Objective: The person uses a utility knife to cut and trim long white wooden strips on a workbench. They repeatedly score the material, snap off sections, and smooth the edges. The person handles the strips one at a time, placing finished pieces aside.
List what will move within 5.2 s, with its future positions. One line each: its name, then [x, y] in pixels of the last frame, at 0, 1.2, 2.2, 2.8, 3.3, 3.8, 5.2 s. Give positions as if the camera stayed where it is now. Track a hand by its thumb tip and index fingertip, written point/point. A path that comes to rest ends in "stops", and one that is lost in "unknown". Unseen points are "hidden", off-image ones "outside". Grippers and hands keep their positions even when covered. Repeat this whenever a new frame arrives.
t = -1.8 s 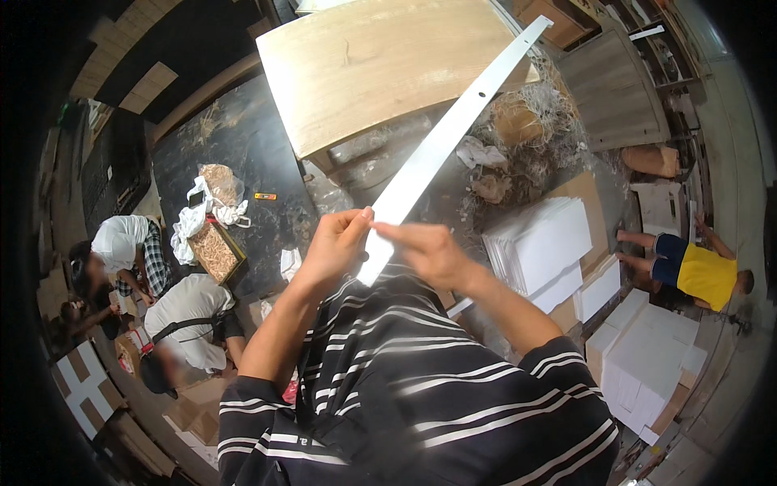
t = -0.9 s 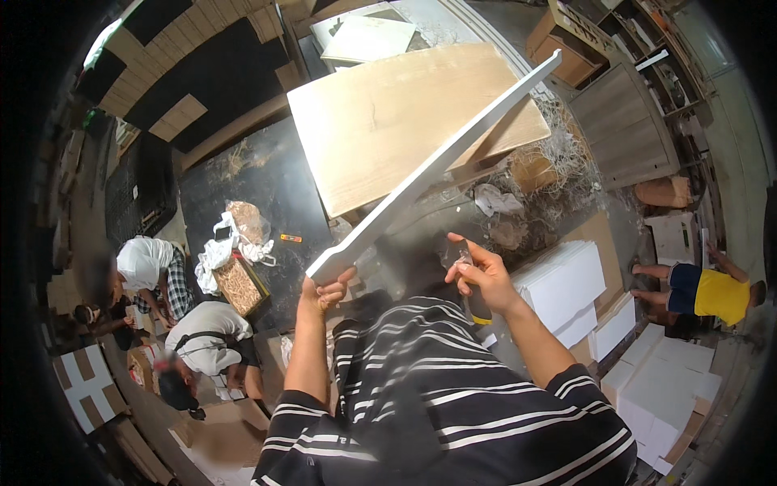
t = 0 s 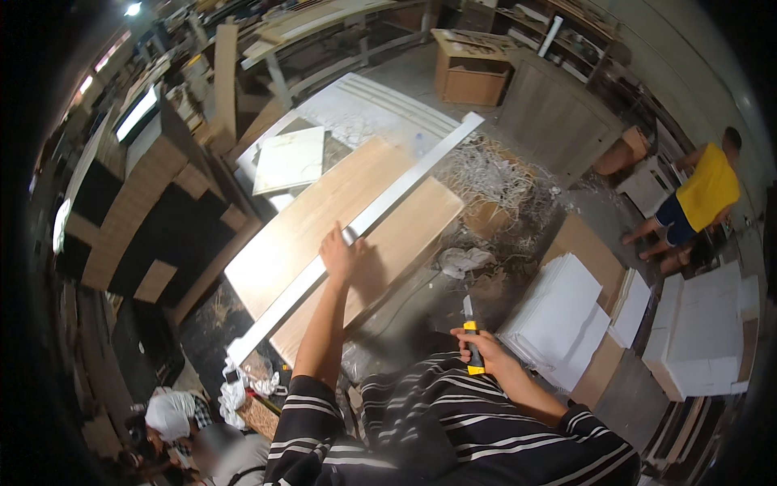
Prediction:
long white wooden strip: [362, 224] [359, 244] [336, 294] [338, 302] [336, 302] [332, 305] [319, 325]
yellow and black utility knife: [472, 343] [526, 338] [439, 400] [443, 408] [445, 412] [446, 404] [395, 386]
left hand: [359, 242]/[339, 224] [388, 291]/[387, 281] [389, 375]/[396, 373] [401, 387]/[407, 381] [401, 389]/[410, 383] [401, 393]/[409, 388] [381, 410]/[387, 405]
right hand: [460, 334]/[453, 332] [517, 322]/[521, 322] [447, 390]/[435, 384] [443, 418]/[445, 399] [447, 422]/[449, 404] [450, 414]/[448, 397] [402, 390]/[388, 379]

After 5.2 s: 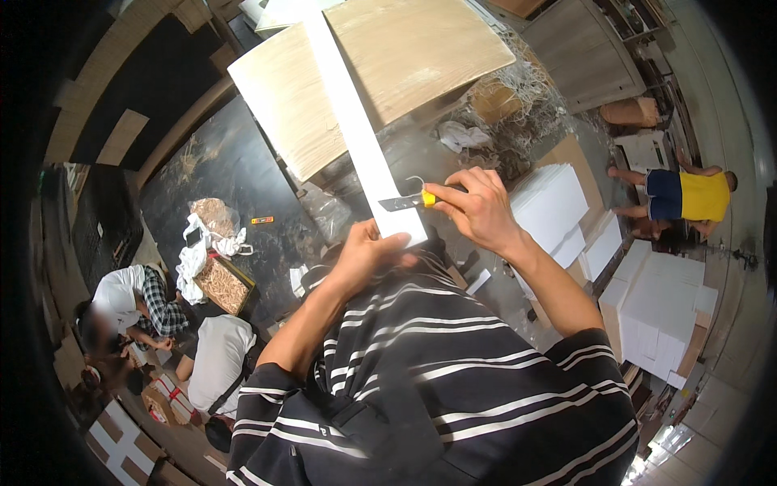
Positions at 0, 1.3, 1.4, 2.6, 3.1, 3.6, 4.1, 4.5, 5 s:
long white wooden strip: [350, 114] [347, 119] [345, 119] [334, 113] [332, 113] [323, 110] [326, 103] stops
yellow and black utility knife: [432, 198] [395, 110] [396, 102] [405, 193] [388, 169] [377, 158] [386, 176] [379, 160] [378, 159]
left hand: [405, 234]/[409, 231] [412, 237]/[413, 230] [417, 243]/[417, 234] [393, 225]/[395, 220] [393, 229]/[394, 224] [379, 211]/[383, 214] [376, 191]/[373, 189] [378, 195]/[376, 195] [378, 198]/[376, 195]
right hand: [439, 206]/[427, 187] [398, 121]/[395, 110] [398, 108]/[397, 100] [407, 192]/[396, 179] [394, 176]/[383, 162] [383, 162]/[370, 150] [390, 180]/[378, 166] [383, 167]/[371, 154] [380, 164]/[370, 151]

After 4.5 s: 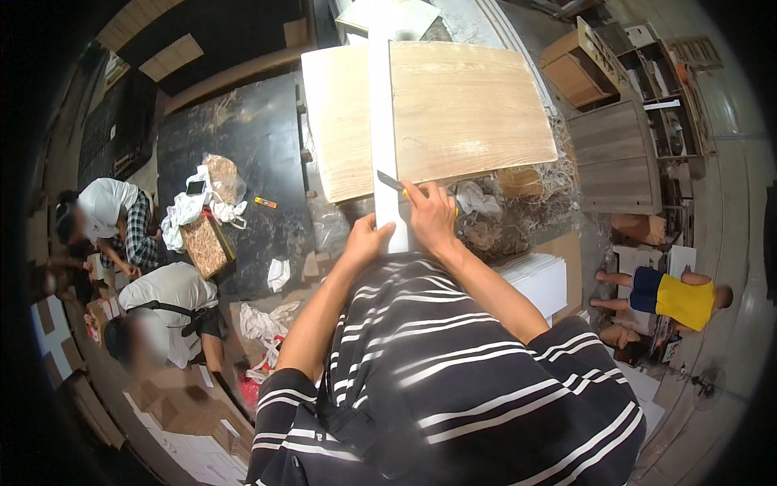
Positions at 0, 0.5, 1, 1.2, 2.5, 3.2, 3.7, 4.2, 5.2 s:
long white wooden strip: [382, 119] [382, 120] [381, 117] [379, 117] [348, 157] [345, 191] [370, 172] [458, 141] [491, 149]
yellow and black utility knife: [409, 192] [408, 191] [405, 166] [401, 138] [424, 75] [466, 83] [540, 149] stops
left hand: [394, 224]/[391, 223] [393, 226]/[392, 222] [393, 226]/[393, 222] [391, 224]/[391, 221] [267, 358]/[269, 354] [234, 385]/[234, 386] [170, 239]/[165, 237] [468, 139]/[477, 122] [535, 148]/[540, 137]
right hand: [410, 199]/[404, 184] [409, 196]/[404, 181] [406, 171]/[401, 158] [404, 146]/[398, 133] [418, 79]/[418, 68] [461, 87]/[465, 78] [536, 149]/[542, 145] [540, 158]/[544, 154] [535, 161]/[541, 154]

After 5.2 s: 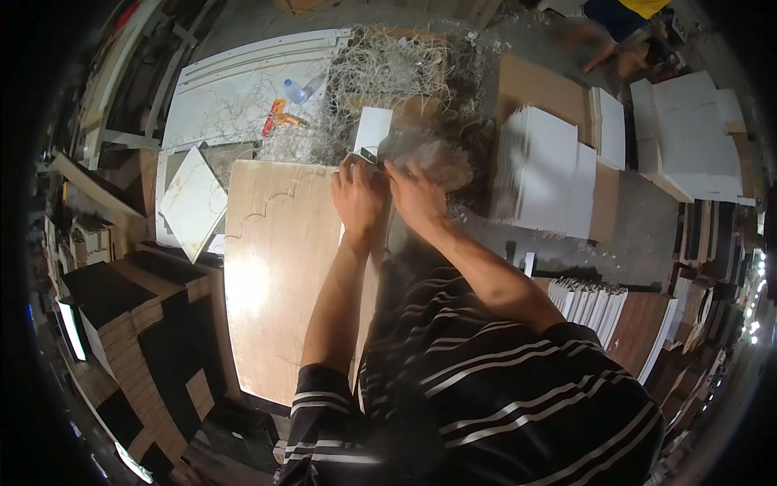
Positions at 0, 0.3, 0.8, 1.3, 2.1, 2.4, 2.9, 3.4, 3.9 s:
yellow and black utility knife: [387, 166] [381, 165] [377, 163] [379, 154] [384, 159] [386, 150] [392, 151] [399, 145] [401, 137]
left hand: [377, 174]/[364, 159] [373, 175]/[362, 160] [372, 176]/[362, 155] [373, 177]/[359, 150] [374, 173]/[365, 146] [375, 171]/[368, 144] [366, 174]/[367, 157] stops
right hand: [393, 183]/[388, 164] [390, 180]/[385, 161] [388, 183]/[380, 160] [389, 171]/[381, 147] [386, 168]/[384, 149] [389, 160]/[387, 143] [391, 162]/[393, 145] [400, 152]/[402, 137] [401, 151]/[399, 135]

